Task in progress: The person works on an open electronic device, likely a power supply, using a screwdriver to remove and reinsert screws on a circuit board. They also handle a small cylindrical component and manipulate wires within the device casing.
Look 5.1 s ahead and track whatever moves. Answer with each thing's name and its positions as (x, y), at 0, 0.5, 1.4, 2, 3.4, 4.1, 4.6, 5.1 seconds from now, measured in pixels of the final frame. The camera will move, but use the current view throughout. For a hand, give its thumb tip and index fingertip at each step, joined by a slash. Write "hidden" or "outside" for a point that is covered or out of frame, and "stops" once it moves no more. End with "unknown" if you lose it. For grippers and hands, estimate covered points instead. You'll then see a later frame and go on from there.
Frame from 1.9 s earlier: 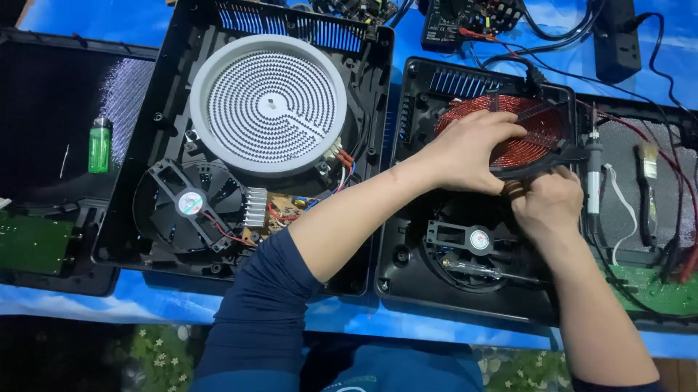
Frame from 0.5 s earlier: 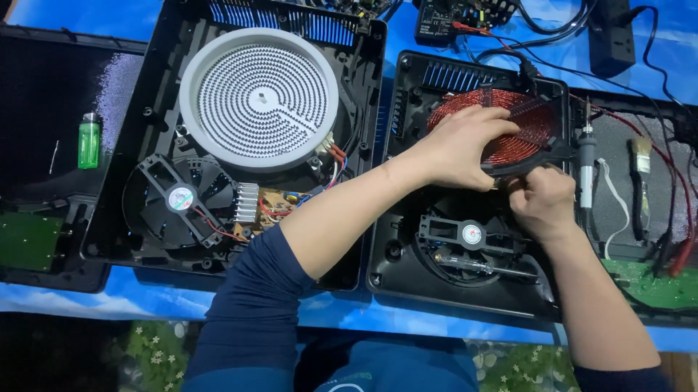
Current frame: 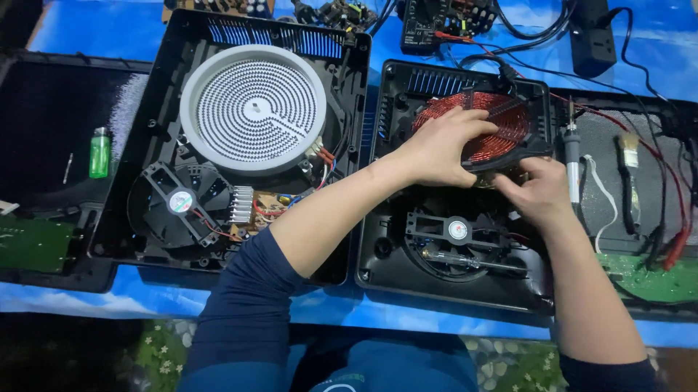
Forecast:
copper induction coil in black frame: (476, 128) (473, 124) (473, 124) (473, 124) (496, 113) (436, 65) (428, 67) (425, 67)
yellow circuit board with heatsink: (496, 180) (482, 177) (507, 165) (502, 161) (476, 168) (472, 158) stops
left hand: (475, 181)/(496, 126) (465, 208)/(473, 188) (493, 179)/(486, 181) (492, 181)/(488, 184) (488, 139)/(516, 125) (409, 43)/(410, 14) (403, 65)/(387, 26) (435, 171)/(452, 132)
right hand: (495, 176)/(518, 186) (509, 160)/(504, 165) (492, 189)/(501, 192) (495, 196)/(499, 192) (517, 187)/(522, 180) (518, 187)/(516, 181) stops

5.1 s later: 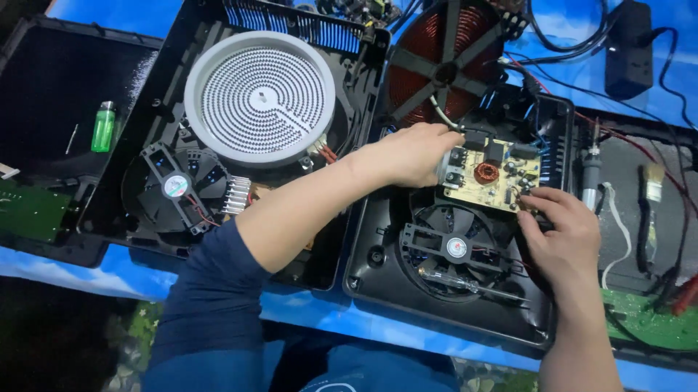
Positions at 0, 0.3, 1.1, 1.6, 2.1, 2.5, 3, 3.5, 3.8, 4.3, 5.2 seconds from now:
clear-handled screwdriver with brass cap: (471, 287) (471, 287) (471, 287) (471, 287) (471, 287) (471, 287) (471, 287) (471, 287) (468, 282) (480, 237) (501, 152)
left hand: (439, 181)/(462, 142) (435, 181)/(469, 132) (427, 176)/(449, 149) (428, 178)/(454, 148) (425, 178)/(453, 149) (427, 183)/(467, 181) (493, 270)/(493, 220) (450, 260)/(475, 222) (412, 259)/(432, 232) (405, 256)/(427, 231) (432, 151)/(443, 141)
right hand: (524, 209)/(524, 199) (523, 208)/(522, 198) (541, 231)/(535, 208) (536, 236)/(534, 212) (539, 242)/(531, 215) (536, 239)/(529, 214) (537, 241)/(528, 214) (589, 284)/(597, 263) (495, 305)/(498, 286) (624, 258)/(624, 257) (465, 158)/(475, 153)

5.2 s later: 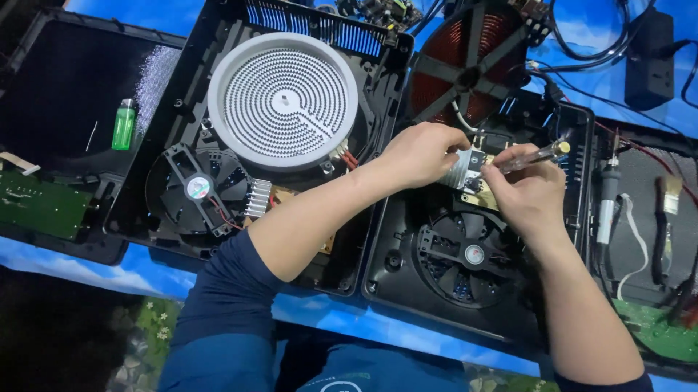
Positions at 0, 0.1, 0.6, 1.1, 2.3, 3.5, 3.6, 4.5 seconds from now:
clear-handled screwdriver with brass cap: (523, 160) (521, 161) (512, 151) (509, 154) hidden hidden hidden hidden
left hand: (454, 156)/(465, 147) (453, 157)/(463, 149) (460, 157)/(471, 152) (479, 175)/(487, 168) (503, 169)/(511, 168) (514, 167)/(517, 162) (517, 170)/(513, 161) (504, 169)/(519, 153)
right hand: (487, 164)/(496, 160) (484, 166)/(493, 161) (480, 168)/(484, 167) (482, 172)/(485, 165) (495, 124)/(506, 130) (529, 145)/(545, 147) (534, 149)/(545, 152) (519, 166)/(519, 180)

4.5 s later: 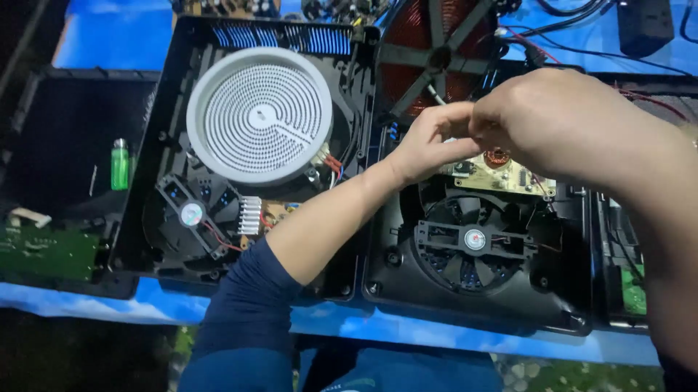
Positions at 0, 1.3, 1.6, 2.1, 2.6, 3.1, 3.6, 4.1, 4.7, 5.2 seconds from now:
clear-handled screwdriver with brass cap: hidden (489, 121) (493, 121) (499, 120) (493, 115) (492, 117) (493, 122) (487, 120) (500, 114) (508, 108)
left hand: (482, 146)/(496, 127) (490, 140)/(476, 131) (488, 142)/(489, 131) (491, 142)/(489, 127) (491, 139)/(493, 122) (488, 153)/(490, 133) (488, 154)/(466, 145) (482, 153)/(468, 143) (468, 167)/(460, 157) (462, 145)/(460, 141)
right hand: (496, 140)/(500, 155) (477, 125)/(490, 89) (488, 125)/(499, 82) (489, 125)/(512, 64) (489, 127)/(501, 68) (485, 127)/(495, 79) (484, 132)/(488, 83) (470, 132)/(469, 107) (487, 123)/(501, 75) (494, 118)/(514, 67)

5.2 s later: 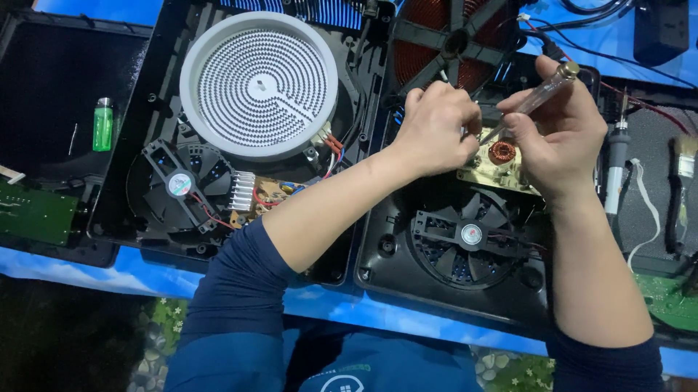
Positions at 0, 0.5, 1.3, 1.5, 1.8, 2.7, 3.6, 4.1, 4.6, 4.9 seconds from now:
clear-handled screwdriver with brass cap: (526, 105) (505, 120) (501, 118) (508, 123) (512, 118) (511, 117) (505, 114) (506, 119) (502, 112) (500, 111)
left hand: (470, 138)/(469, 134) (469, 119)/(490, 102) (481, 111)/(507, 75) (484, 111)/(508, 81) (505, 128)/(525, 88) (512, 139)/(524, 92) (509, 127)/(523, 87) (511, 130)/(526, 88) (509, 120)/(527, 96) (509, 116)/(531, 90)
right hand: (509, 113)/(538, 61) (486, 126)/(505, 106) (489, 131)/(503, 89) (484, 130)/(499, 109) (481, 129)/(479, 120) (477, 134)/(498, 120) (470, 131)/(486, 108) (486, 129)/(483, 120) (479, 137)/(488, 127) (492, 134)/(487, 121)

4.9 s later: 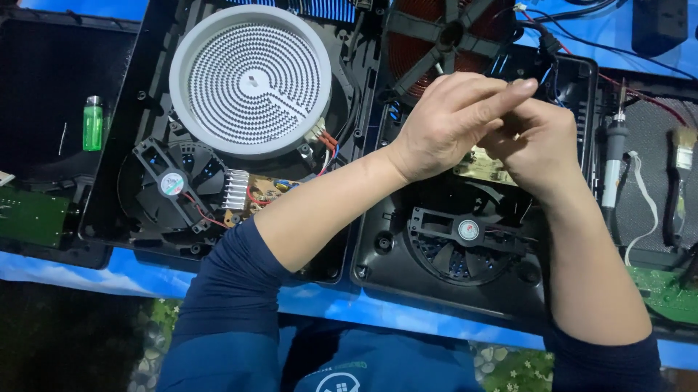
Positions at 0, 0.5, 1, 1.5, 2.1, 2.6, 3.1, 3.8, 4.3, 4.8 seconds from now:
clear-handled screwdriver with brass cap: (496, 106) (492, 106) (490, 109) (499, 106) (498, 109) (544, 100) (547, 99) (515, 118) (508, 118) (504, 113)
left hand: (505, 111)/(527, 84) (501, 118)/(511, 66) (506, 130)/(512, 65) (503, 121)/(512, 70) (503, 123)/(513, 64) (463, 159)/(461, 142) (465, 146)/(460, 145) (467, 144)/(475, 134) (476, 143)/(474, 137) (485, 149)/(481, 139)
right hand: (488, 129)/(482, 117) (479, 127)/(479, 129) (479, 119)/(486, 136) (469, 117)/(480, 118) (471, 124)/(474, 116) (519, 100)/(530, 66) (513, 101)/(527, 69) (480, 125)/(488, 103) (476, 125)/(481, 105) (482, 127)/(495, 78)

